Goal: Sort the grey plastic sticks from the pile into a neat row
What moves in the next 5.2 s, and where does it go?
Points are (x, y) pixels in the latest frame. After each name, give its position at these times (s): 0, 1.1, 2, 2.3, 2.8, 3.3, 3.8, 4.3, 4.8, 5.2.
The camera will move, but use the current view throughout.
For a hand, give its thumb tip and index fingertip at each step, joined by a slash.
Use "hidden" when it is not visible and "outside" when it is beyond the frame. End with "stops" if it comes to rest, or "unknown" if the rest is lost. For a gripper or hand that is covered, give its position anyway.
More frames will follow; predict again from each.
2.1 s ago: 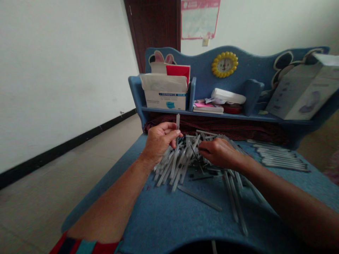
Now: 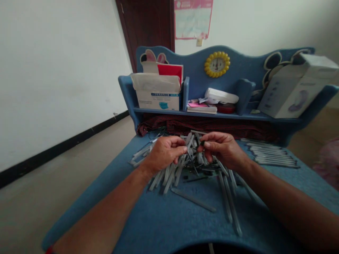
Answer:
translucent grey plastic pen barrel: (184, 147) (192, 154) (192, 157) (193, 158) (193, 158) (193, 156) (193, 157) (193, 157) (193, 155) (191, 153)
left hand: (188, 150)/(188, 150) (196, 160)/(195, 160) (196, 162)/(193, 163) (195, 165)/(193, 166) (193, 165)/(192, 167) (192, 162)/(192, 164) (193, 162)/(192, 163) (192, 162)/(191, 161) (192, 160)/(195, 161) (189, 156)/(188, 157)
right hand: (205, 146)/(201, 142) (205, 143)/(201, 141) (204, 149)/(201, 147) (206, 153)/(204, 153) (203, 153)/(210, 159) (203, 153)/(203, 153) (202, 150)/(208, 158) (202, 149)/(211, 159) (202, 147)/(211, 156) (201, 146)/(209, 155)

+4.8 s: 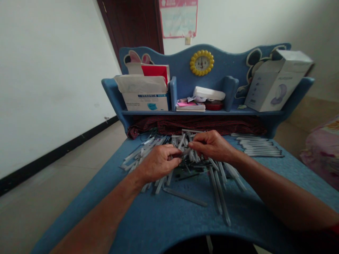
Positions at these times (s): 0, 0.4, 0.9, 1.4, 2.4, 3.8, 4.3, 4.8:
translucent grey plastic pen barrel: (181, 155) (179, 153) (168, 149) (168, 149) (172, 144) (162, 140) (166, 142) (176, 156)
left hand: (180, 160)/(184, 160) (178, 156)/(178, 157) (171, 148)/(169, 149) (170, 148)/(169, 150) (180, 149)/(175, 148) (170, 142)/(167, 143) (175, 143)/(172, 145) (180, 145)/(176, 155)
right hand: (189, 146)/(199, 154) (188, 145)/(197, 153) (188, 154)/(190, 155) (188, 158)/(188, 161) (180, 149)/(179, 149) (179, 155)/(180, 159) (181, 155)/(183, 159) (185, 149)/(177, 147)

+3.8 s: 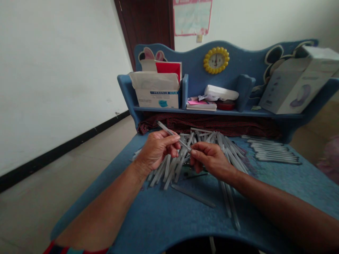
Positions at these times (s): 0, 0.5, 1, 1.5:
translucent grey plastic pen barrel: (174, 136) (177, 139) (187, 153) (205, 160)
left hand: (182, 138)/(178, 139) (186, 140)/(183, 142) (192, 142)/(188, 151) (195, 146)/(191, 157)
right hand: (190, 152)/(190, 156) (192, 152)/(193, 156) (197, 146)/(188, 144) (216, 155)/(213, 157)

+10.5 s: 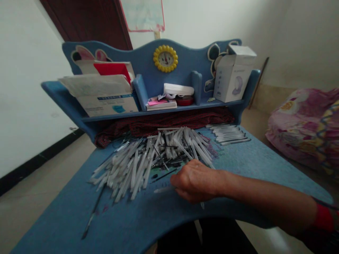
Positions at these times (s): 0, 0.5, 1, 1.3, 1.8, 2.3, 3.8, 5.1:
translucent grey plastic pen barrel: (171, 188) (170, 188) (164, 187) (158, 187) (138, 163) (130, 154) (142, 163) (137, 158)
right hand: (180, 190)/(183, 187) (181, 189)/(184, 187) (177, 182)/(180, 186) (166, 195)/(168, 192) (168, 164)/(164, 166) (159, 162)/(161, 164) (163, 130)/(166, 131) (164, 155)/(165, 156)

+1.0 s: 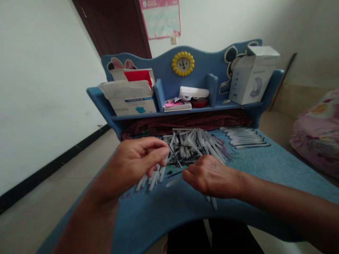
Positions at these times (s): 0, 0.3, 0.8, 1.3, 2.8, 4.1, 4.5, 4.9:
translucent grey plastic pen barrel: (179, 181) (174, 180) (158, 158) (150, 149) (160, 158) (156, 153) (159, 153) (159, 152)
left hand: (173, 158)/(172, 157) (187, 167)/(186, 177) (166, 147)/(164, 151) (157, 145)/(157, 147) (170, 155)/(169, 154) (162, 149)/(162, 150) stops
right hand: (191, 178)/(193, 182) (182, 187)/(183, 186) (183, 160)/(179, 162) (174, 159)/(175, 160) (180, 129)/(182, 130) (178, 152)/(178, 153) stops

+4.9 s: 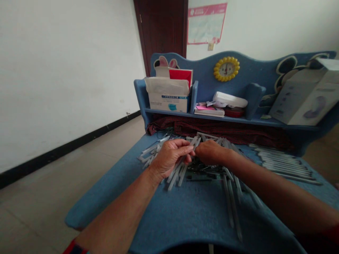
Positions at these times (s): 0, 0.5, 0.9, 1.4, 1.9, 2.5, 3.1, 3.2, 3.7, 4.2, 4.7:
translucent grey plastic pen barrel: (189, 150) (188, 151) (194, 155) (201, 158) (195, 155) (188, 156) (186, 155) (187, 155) (198, 159) (199, 163) (199, 164)
left hand: (194, 149)/(193, 150) (194, 149)/(193, 150) (200, 158)/(198, 158) (203, 164)/(202, 164) (200, 158)/(198, 157) (198, 154)/(196, 154) (195, 152)/(194, 152) (196, 154)/(195, 154) (202, 164)/(201, 164) (203, 168)/(203, 168) (203, 169)/(202, 170)
right hand: (201, 155)/(198, 157) (207, 158)/(204, 159) (215, 154)/(213, 155) (216, 157)/(212, 157) (213, 173)/(212, 177) (199, 181)/(201, 183) (196, 172)/(197, 174) (204, 166)/(202, 169) (215, 158)/(212, 159) (217, 160)/(214, 162) (217, 161)/(215, 163)

